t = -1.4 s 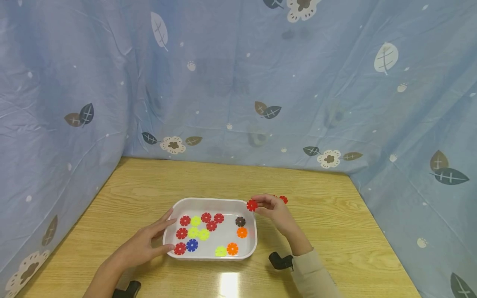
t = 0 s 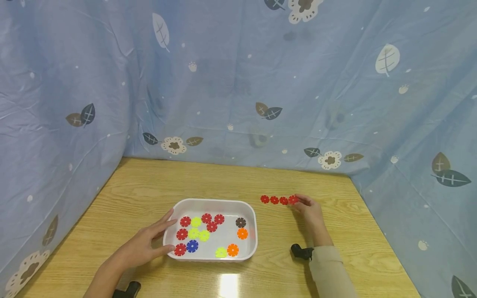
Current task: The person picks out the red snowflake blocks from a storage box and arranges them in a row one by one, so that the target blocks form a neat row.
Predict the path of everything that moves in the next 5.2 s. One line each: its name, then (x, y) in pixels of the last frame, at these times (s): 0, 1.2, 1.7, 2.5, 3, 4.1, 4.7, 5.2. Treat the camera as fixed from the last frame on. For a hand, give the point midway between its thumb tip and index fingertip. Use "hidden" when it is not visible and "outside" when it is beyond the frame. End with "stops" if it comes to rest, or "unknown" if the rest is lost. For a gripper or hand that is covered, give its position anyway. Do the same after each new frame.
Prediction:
right hand: (297, 199) (299, 202) (297, 196) (251, 206) (228, 211) (218, 218) (220, 223) (222, 227)

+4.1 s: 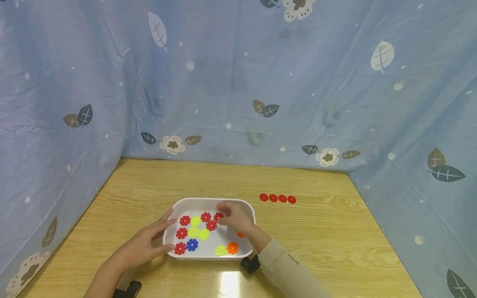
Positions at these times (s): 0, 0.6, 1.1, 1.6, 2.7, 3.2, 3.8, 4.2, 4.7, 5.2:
red snowflake block: (218, 217) (219, 218) (221, 221) (221, 221) (224, 220) (229, 212) (253, 199) (271, 197) (292, 196) (301, 198)
right hand: (217, 216) (219, 220) (221, 224) (220, 228) (220, 225) (227, 213) (251, 200) (270, 197) (292, 195) (302, 198)

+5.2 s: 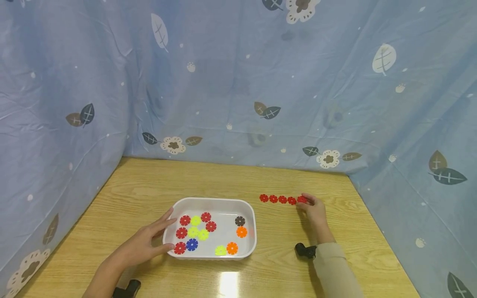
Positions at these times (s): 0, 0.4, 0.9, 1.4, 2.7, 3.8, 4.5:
right hand: (302, 199) (303, 200) (304, 201) (306, 199) (250, 207) (208, 217) (210, 228)

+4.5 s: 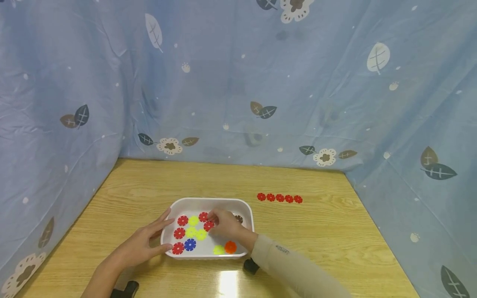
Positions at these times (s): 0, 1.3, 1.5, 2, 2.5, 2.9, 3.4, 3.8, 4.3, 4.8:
red snowflake block: (209, 225) (213, 225) (212, 225) (224, 215) (245, 205) (262, 199) (263, 208) stops
right hand: (209, 228) (212, 229) (213, 227) (223, 214) (246, 204) (262, 201) (264, 207) (264, 209) (264, 204) (253, 204)

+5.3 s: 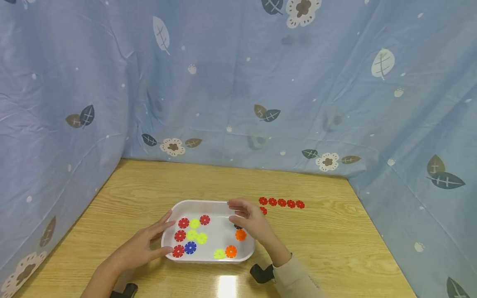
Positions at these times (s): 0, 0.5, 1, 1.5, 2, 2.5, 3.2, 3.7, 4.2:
red snowflake block: (205, 220) (205, 220) (205, 220) (204, 220) (204, 222) (205, 223) (204, 225) (207, 226) (224, 215)
right hand: (230, 211) (208, 212) (203, 220) (204, 222) (206, 223) (206, 226) (205, 227) (207, 228) (226, 216)

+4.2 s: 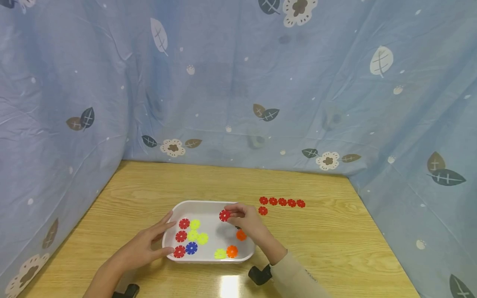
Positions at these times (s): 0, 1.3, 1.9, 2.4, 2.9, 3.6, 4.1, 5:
red snowflake block: (224, 215) (276, 208) (274, 211) stops
right hand: (226, 216) (279, 208) (278, 210) (279, 209) (273, 206) (244, 208) (208, 219) (178, 249)

